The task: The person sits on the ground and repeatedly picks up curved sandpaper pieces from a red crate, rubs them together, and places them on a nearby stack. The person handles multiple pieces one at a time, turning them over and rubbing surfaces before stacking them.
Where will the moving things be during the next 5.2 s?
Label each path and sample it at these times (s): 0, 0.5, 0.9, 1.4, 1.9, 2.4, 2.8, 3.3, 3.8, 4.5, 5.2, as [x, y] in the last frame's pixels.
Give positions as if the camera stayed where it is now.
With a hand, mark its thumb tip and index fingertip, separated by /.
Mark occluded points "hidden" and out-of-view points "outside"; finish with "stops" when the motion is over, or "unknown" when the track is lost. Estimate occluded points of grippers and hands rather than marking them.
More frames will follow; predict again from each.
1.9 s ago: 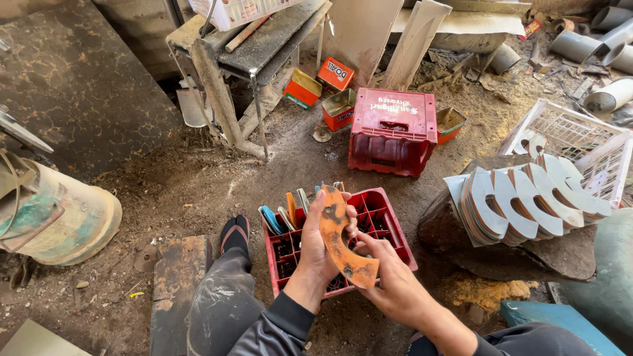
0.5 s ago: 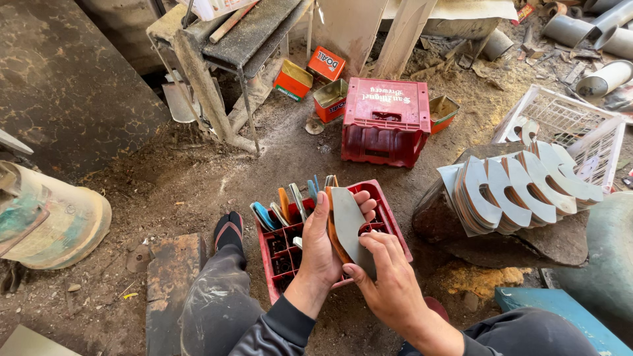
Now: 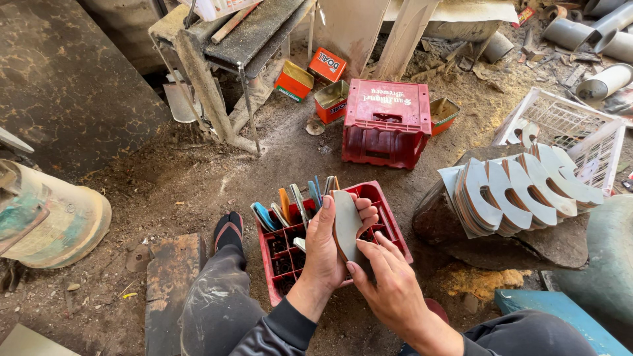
bunch of gray and orange curved pieces: [347, 227] [347, 227] [347, 227] [346, 228] [345, 228] [345, 231] [345, 233] [341, 234] [328, 237] [328, 239] [319, 236]
left hand: [323, 198]/[352, 198] [325, 200]/[354, 197] [326, 199]/[353, 197] [324, 201]/[353, 198] [332, 199]/[349, 194] [344, 208]/[352, 195] [345, 207]/[357, 202] [312, 200]/[349, 210] [311, 188]/[323, 195] [309, 187]/[321, 194] [282, 181]/[318, 194]
right hand: [350, 266]/[360, 241] [351, 266]/[360, 241] [351, 266]/[360, 242] [351, 267]/[360, 243] [349, 272]/[356, 241] [351, 271]/[356, 243] [350, 272]/[356, 242] [352, 274]/[356, 243] [349, 277]/[356, 230] stops

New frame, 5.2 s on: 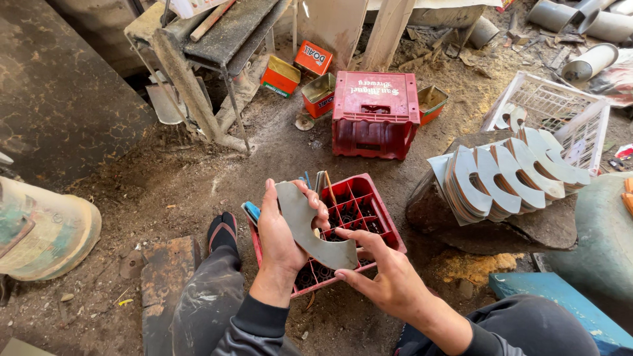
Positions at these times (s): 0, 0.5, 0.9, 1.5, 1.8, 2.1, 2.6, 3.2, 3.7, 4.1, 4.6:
bunch of gray and orange curved pieces: [306, 233] [304, 235] [303, 237] [305, 240] [307, 239] [306, 240] [332, 227] [340, 239] [339, 262] [330, 257] [332, 261]
left hand: [266, 180]/[303, 191] [265, 180]/[301, 191] [262, 179]/[302, 194] [268, 182]/[313, 205] [270, 183]/[312, 207] [271, 182]/[311, 208] [304, 193]/[340, 215] [323, 199]/[339, 212] [332, 195]/[332, 226] [320, 193]/[333, 221] [316, 196]/[325, 233]
right hand: [339, 276]/[343, 231] [336, 277]/[339, 237] [343, 268]/[345, 240] [343, 267]/[340, 257] [341, 270]/[337, 254] [341, 271]/[337, 254] [336, 253]/[352, 264] [350, 238]/[350, 268] [347, 246]/[347, 272] [340, 271]/[327, 284] [344, 267]/[332, 287]

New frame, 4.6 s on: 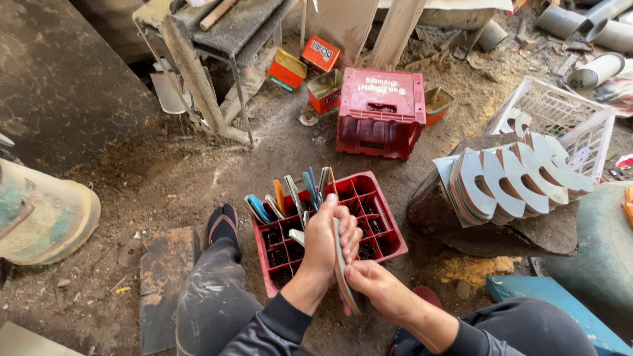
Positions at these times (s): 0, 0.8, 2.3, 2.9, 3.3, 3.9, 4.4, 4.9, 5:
bunch of gray and orange curved pieces: [340, 259] [343, 237] [341, 241] [591, 135] [562, 157] [549, 163] stops
left hand: [327, 194]/[335, 230] [343, 201]/[342, 203] [321, 180]/[331, 207] [349, 206]/[359, 209] [339, 211]/[349, 215] [278, 167]/[301, 172] [239, 174]/[260, 177] [251, 175]/[269, 179] [255, 175]/[273, 178]
right hand: [349, 266]/[336, 286] [347, 263]/[345, 255] [353, 259]/[355, 248] [576, 147]/[598, 149] [563, 164]/[569, 161] [492, 140]/[491, 130] [297, 248]/[305, 229] [308, 239]/[315, 232] [308, 242]/[315, 233]

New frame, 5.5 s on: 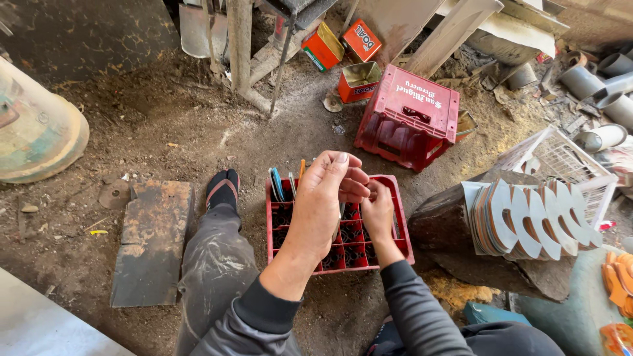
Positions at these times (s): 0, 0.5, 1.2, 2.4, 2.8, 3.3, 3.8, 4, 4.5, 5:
orange curved piece: hidden hidden [363, 174] [365, 183] [357, 183] [358, 186] [356, 187] [355, 184] [377, 187] [377, 187]
left hand: [340, 157]/[357, 165] [348, 152]/[363, 162] [352, 153]/[368, 163] [356, 159]/[369, 169] [354, 161]/[367, 169] [351, 159]/[364, 168] stops
right hand: [363, 191]/[368, 182] [360, 174]/[358, 174] [357, 181]/[358, 169] [372, 178]/[371, 172] [360, 187]/[362, 179] [360, 190]/[362, 179] [361, 190]/[365, 178] [357, 190]/[358, 189] [341, 180]/[357, 161] [339, 178]/[345, 168]

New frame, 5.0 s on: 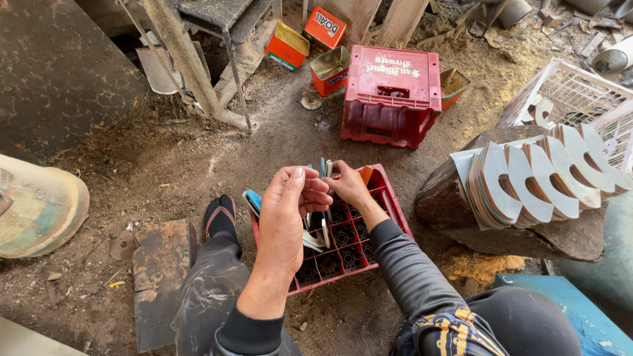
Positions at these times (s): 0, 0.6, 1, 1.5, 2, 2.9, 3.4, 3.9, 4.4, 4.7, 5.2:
blue curved piece: [329, 170] [336, 173] [368, 159] [380, 187] [381, 226] [401, 239] [427, 256] [396, 294] [376, 252] [386, 259] [389, 273]
off-white curved piece: [330, 168] [338, 169] [354, 177] [388, 196] [412, 220] [411, 270] [351, 218] [377, 201] [362, 205] [353, 211] [345, 203]
gray curved piece: hidden hidden hidden hidden [397, 199] [416, 237] [434, 229] [390, 250] [382, 247] [391, 231] [471, 225]
left hand: [295, 172]/[314, 178] [298, 172]/[317, 178] [309, 171]/[324, 174] [380, 202]/[390, 190] [396, 232]/[405, 216] [414, 254]/[423, 259] [351, 209]/[368, 224] [373, 222]/[389, 225] [362, 215]/[376, 227] [370, 217]/[375, 218] [359, 212]/[366, 215]
right hand: [323, 178]/[329, 165] [330, 170]/[335, 163] [383, 127]/[363, 122] [398, 157]/[383, 151] [391, 264]/[411, 225] [417, 239]/[406, 238] [435, 231]/[426, 216] [378, 273]/[395, 222] [379, 261]/[386, 245] [393, 256]/[399, 239] [444, 229]/[451, 208]

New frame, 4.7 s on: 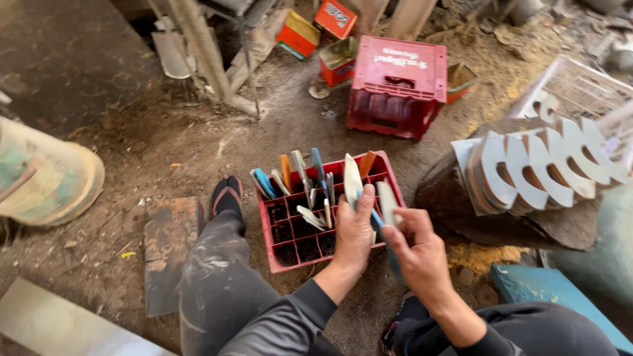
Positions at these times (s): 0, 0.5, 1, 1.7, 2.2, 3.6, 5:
blue curved piece: [381, 229] [383, 242] [366, 225] [409, 192] [388, 204] [382, 204] [388, 201]
off-white curved piece: [353, 184] [346, 177] [341, 163] [398, 179] [384, 207] [372, 205] [372, 203]
gray curved piece: [388, 205] [462, 200] [401, 234] [418, 230] [409, 241] [396, 249] [400, 246]
left hand: [368, 188]/[374, 192] [358, 184]/[365, 190] [343, 178]/[357, 187] [388, 205]/[413, 203] [373, 185]/[396, 174] [369, 184]/[393, 173] [360, 178]/[388, 166]
right hand: [388, 226]/[395, 213] [436, 202]/[445, 186] [373, 251]/[373, 235] [392, 234]/[406, 210] [382, 245]/[385, 226] [376, 250]/[389, 232] [379, 247]/[395, 230]

